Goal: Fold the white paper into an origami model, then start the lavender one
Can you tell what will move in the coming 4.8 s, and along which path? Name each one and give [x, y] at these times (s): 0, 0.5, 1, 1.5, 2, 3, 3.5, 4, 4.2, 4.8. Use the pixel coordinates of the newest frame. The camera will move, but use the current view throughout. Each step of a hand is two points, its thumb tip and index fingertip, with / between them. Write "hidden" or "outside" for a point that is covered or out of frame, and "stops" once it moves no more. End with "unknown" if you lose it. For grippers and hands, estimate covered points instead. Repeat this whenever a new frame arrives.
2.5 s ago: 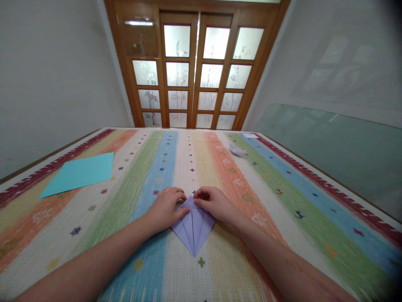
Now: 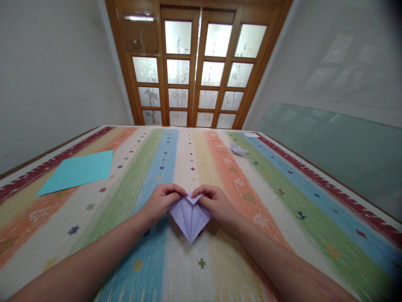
lavender origami paper: [191, 216] [190, 213] [188, 215] [187, 218] [186, 220] [190, 214] [187, 231] [188, 230] [190, 226] [192, 209]
left hand: [182, 196]/[186, 196] [187, 192]/[185, 199] [187, 195]/[188, 200] [188, 198]/[188, 200] [188, 200]/[186, 203] [185, 193]/[179, 199] [190, 206]/[188, 212] [191, 207]/[178, 211] [189, 202]/[176, 209] [182, 191]/[179, 198]
right hand: [196, 199]/[192, 199] [200, 201]/[191, 203] [190, 199]/[190, 205] [190, 203]/[189, 207] [191, 201]/[191, 209] [198, 197]/[202, 204] [193, 207]/[196, 214] [194, 207]/[200, 212] [196, 203]/[200, 209] [200, 189]/[203, 197]

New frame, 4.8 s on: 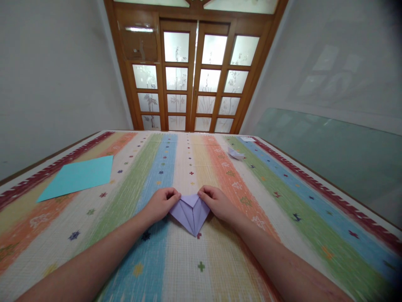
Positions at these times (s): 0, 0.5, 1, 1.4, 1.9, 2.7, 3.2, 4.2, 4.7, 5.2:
lavender origami paper: [191, 213] [189, 215] [190, 213] [187, 211] [187, 203] [188, 204] [186, 204] [187, 200] stops
left hand: [181, 195]/[178, 203] [180, 194]/[177, 201] [181, 197]/[184, 190] [178, 190]/[177, 190] [176, 190]/[184, 186] [184, 198]/[186, 185] [185, 197]/[183, 186] [174, 196]/[181, 186] [175, 196]/[183, 190] [178, 200]/[186, 197]
right hand: [198, 193]/[201, 200] [199, 195]/[203, 201] [200, 191]/[204, 199] [197, 191]/[199, 199] [193, 200]/[191, 185] [191, 200]/[192, 188] [192, 201]/[195, 195] [197, 197]/[195, 186] [201, 196]/[198, 182] [196, 200]/[197, 184]

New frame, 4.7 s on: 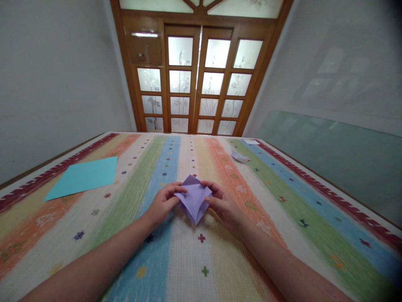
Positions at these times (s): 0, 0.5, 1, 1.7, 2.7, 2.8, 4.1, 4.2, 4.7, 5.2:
lavender origami paper: [193, 200] [194, 202] [194, 199] [193, 199] [193, 207] [193, 206] [192, 210] [191, 207] [190, 207] [188, 199]
left hand: [179, 198]/[186, 192] [181, 202]/[190, 200] [181, 196]/[184, 191] [180, 196]/[184, 192] [181, 201]/[187, 193] [182, 200]/[187, 193] [186, 195]/[190, 191] [186, 194]/[187, 189] [185, 196]/[184, 187] [180, 189]/[180, 184]
right hand: [205, 198]/[202, 185] [201, 202]/[201, 187] [204, 195]/[204, 187] [203, 196]/[202, 186] [200, 200]/[201, 196] [200, 200]/[201, 196] [199, 196]/[195, 195] [200, 198]/[195, 192] [207, 190]/[195, 186] unknown

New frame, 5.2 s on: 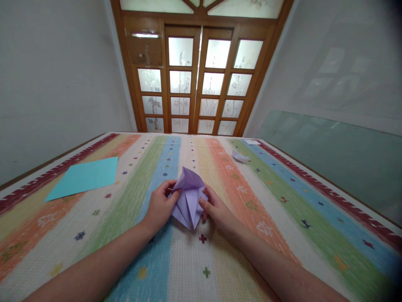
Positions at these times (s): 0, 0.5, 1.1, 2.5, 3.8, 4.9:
lavender origami paper: [189, 200] [187, 194] [190, 195] [188, 204] [189, 206] [189, 209]
left hand: [181, 189]/[182, 184] [176, 186]/[175, 186] [182, 189]/[178, 191] [164, 179]/[170, 181] [174, 186]/[178, 182] [170, 177]/[168, 175]

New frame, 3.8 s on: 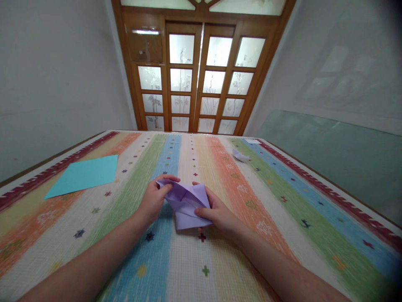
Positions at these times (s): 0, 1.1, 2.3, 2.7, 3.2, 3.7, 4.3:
lavender origami paper: [188, 206] [189, 208] [190, 204] [188, 208] [188, 217] [188, 227] [192, 231]
left hand: [174, 185]/[178, 180] [170, 176]/[168, 174] [186, 194]/[185, 179] [189, 200]/[190, 195] [189, 205]/[191, 205] [191, 213]/[196, 212] [196, 211]/[197, 208]
right hand: [196, 212]/[194, 185] [198, 218]/[196, 183] [193, 207]/[192, 193] [191, 211]/[188, 198] [196, 202]/[201, 178] [192, 221]/[186, 202] [193, 221]/[185, 203]

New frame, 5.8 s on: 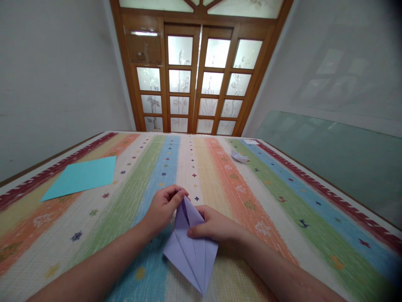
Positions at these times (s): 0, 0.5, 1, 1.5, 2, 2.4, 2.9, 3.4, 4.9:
lavender origami paper: [191, 244] [191, 247] [192, 248] [193, 248] [193, 248] [193, 248] [193, 250] [194, 250] [195, 218]
left hand: [185, 191]/[187, 196] [189, 197]/[186, 199] [184, 188]/[185, 188] [184, 198]/[188, 194] [183, 190]/[184, 196] [182, 189]/[181, 190] [185, 194]/[180, 198] [183, 189]/[183, 186] [185, 202]/[181, 183]
right hand: [192, 236]/[183, 226] [192, 239]/[184, 229] [192, 241]/[184, 231] [193, 239]/[184, 230] [193, 240]/[185, 230] [192, 240]/[185, 230] [193, 242]/[184, 232] [195, 245]/[186, 235] [195, 215]/[195, 193]

